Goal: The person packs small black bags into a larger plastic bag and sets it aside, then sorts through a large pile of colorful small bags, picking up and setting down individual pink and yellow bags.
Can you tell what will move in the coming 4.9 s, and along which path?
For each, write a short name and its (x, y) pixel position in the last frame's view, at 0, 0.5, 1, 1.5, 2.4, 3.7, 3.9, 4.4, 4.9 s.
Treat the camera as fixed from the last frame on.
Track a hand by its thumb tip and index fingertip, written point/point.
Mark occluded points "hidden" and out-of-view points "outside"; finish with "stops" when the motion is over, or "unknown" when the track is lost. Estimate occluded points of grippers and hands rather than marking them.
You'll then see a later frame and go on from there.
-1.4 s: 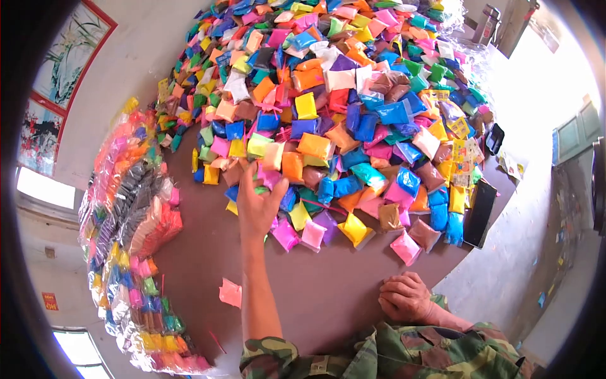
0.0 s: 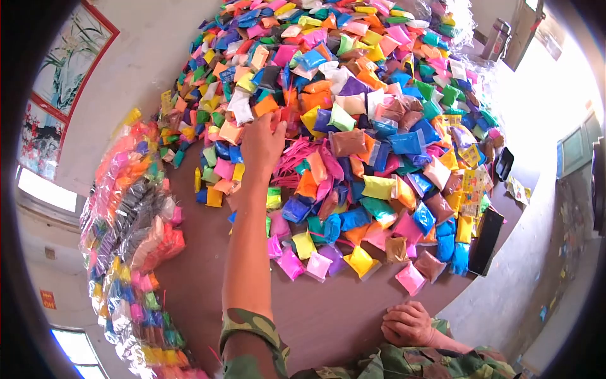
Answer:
small pale pink bag: (232, 132) (241, 151) (237, 300) (259, 328) stops
small peach bag: hidden hidden hidden hidden hidden (243, 193) (244, 193) (240, 285) (241, 295)
small peach bag: hidden hidden hidden hidden hidden (223, 190) (229, 189) (237, 291) (235, 313)
left hand: (282, 125)/(272, 115) (236, 154)/(240, 159) (236, 301)/(236, 298) (248, 325)/(236, 317) (263, 319)/(253, 312) (222, 212)/(210, 204) (248, 200)/(230, 185) (237, 291)/(233, 283) (235, 318)/(230, 310)
right hand: (385, 326)/(387, 324) (386, 327)/(387, 325) (385, 326)/(385, 326) (386, 327)/(387, 327) (351, 335)/(352, 332) (276, 309)/(275, 304) stops

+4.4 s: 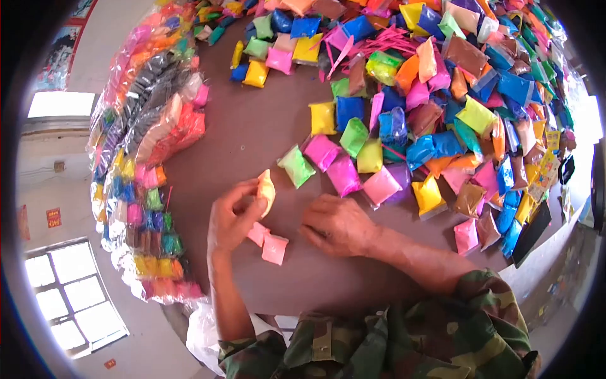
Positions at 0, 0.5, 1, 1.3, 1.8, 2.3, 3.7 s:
small peach bag: (267, 189) (264, 203) (264, 203) (267, 194) (406, 66) (409, 104) (381, 75)
small peach bag: (262, 197) (253, 227) (252, 204) (259, 197) (387, 48) (396, 41) (396, 41)
left hand: (262, 198)/(259, 185) (251, 233)/(246, 221) (257, 210)/(246, 203) (268, 202)/(254, 184) (383, 68)/(360, 39) (302, 25)/(282, 12) (407, 82)/(400, 51)

